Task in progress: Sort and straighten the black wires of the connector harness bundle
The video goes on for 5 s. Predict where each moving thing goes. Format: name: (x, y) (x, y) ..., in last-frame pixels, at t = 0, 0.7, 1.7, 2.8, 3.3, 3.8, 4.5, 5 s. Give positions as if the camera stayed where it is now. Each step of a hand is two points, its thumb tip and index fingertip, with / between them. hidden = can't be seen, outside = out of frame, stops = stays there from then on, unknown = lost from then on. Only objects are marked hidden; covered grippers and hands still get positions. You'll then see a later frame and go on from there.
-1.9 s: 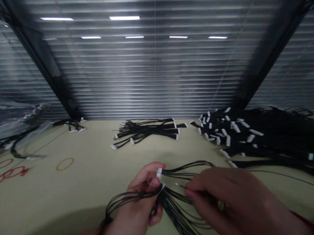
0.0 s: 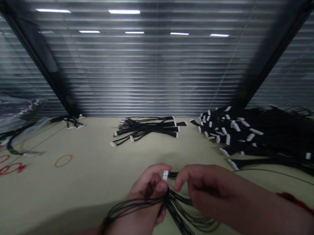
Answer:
black wire harness with white connectors: (169, 194) (168, 189) (167, 194) (163, 185) (163, 184) (163, 184) (165, 192) (167, 196)
left hand: (166, 174)/(167, 171) (165, 171)/(162, 169) (166, 177)/(166, 171) (161, 169)/(157, 164) (162, 168)/(159, 164) (163, 170)/(159, 164) (163, 173)/(163, 168) (168, 179)/(170, 173)
right hand: (195, 201)/(185, 212) (225, 143)/(223, 163) (195, 192)/(195, 207) (176, 198)/(173, 213) (223, 152)/(218, 170) unknown

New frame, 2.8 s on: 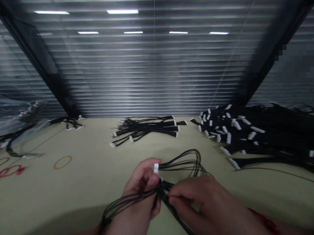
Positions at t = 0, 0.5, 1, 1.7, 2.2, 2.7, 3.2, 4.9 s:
black wire harness with white connectors: (162, 186) (162, 185) (162, 185) (164, 193) (166, 198) (167, 197) (172, 204) (167, 194)
left hand: (160, 170)/(157, 164) (161, 169)/(159, 164) (162, 171)/(159, 165) (162, 174)/(163, 168) (167, 180)/(169, 173) (165, 176)/(166, 173) (171, 188)/(175, 181) (166, 172)/(164, 169)
right hand: (176, 199)/(173, 215) (223, 152)/(218, 170) unknown

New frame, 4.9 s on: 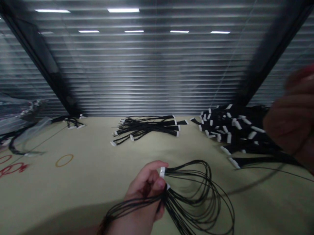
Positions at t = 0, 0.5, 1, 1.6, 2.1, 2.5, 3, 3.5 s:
black wire harness with white connectors: (167, 191) (167, 197) (168, 198) (170, 199) (164, 187) (166, 188) (164, 187) (166, 197)
left hand: (166, 170)/(165, 168) (165, 178)/(166, 172) (165, 181)/(168, 172) (170, 181)/(171, 174) (163, 169)/(160, 166) (163, 169)/(162, 167) (164, 170)/(162, 167) (162, 175)/(163, 172)

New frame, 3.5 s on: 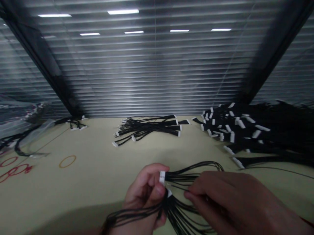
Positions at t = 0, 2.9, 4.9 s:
black wire harness with white connectors: (168, 198) (167, 191) (171, 203)
left hand: (163, 176)/(164, 173) (164, 169)/(163, 167) (169, 186)/(172, 176)
right hand: (195, 194)/(193, 207) (205, 170)/(211, 188) (193, 193)/(199, 213)

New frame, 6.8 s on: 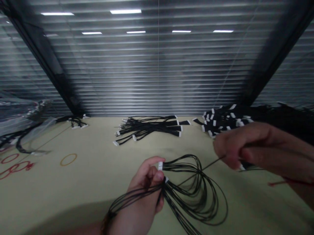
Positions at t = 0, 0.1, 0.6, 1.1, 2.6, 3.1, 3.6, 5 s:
black wire harness with white connectors: (166, 184) (165, 184) (168, 191) (172, 201) (169, 190) (171, 191) (171, 190) (173, 204)
left hand: (163, 166)/(161, 164) (164, 167)/(162, 164) (164, 172)/(163, 167) (171, 184)/(172, 175) (171, 171)/(166, 169) (171, 171)/(167, 168) (170, 172)/(166, 169) (170, 195)/(172, 177)
right hand: (242, 130)/(235, 165) (272, 105)/(240, 144) (196, 189)/(202, 203) (180, 196)/(188, 200) (199, 208)/(195, 222) (185, 207)/(178, 217) (191, 208)/(176, 205) (199, 202)/(197, 216)

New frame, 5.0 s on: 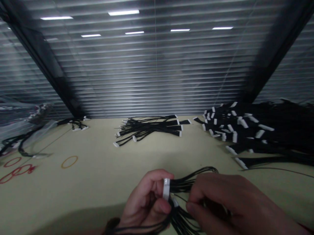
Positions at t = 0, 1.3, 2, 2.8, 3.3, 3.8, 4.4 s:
black wire harness with white connectors: (173, 206) (167, 186) (167, 190) (170, 199) (175, 206) (170, 189) (170, 193)
left hand: (170, 197)/(172, 179) (166, 169)/(163, 166) (163, 172)/(164, 167) (164, 188)/(168, 172) (172, 194)/(175, 178) (165, 170)/(166, 166) (166, 174)/(167, 168)
right hand: (200, 203)/(198, 218) (203, 220)/outside (223, 154)/(220, 170) (193, 194)/(190, 205) (191, 192)/(187, 207) (184, 212)/(177, 218) (227, 178)/(237, 192)

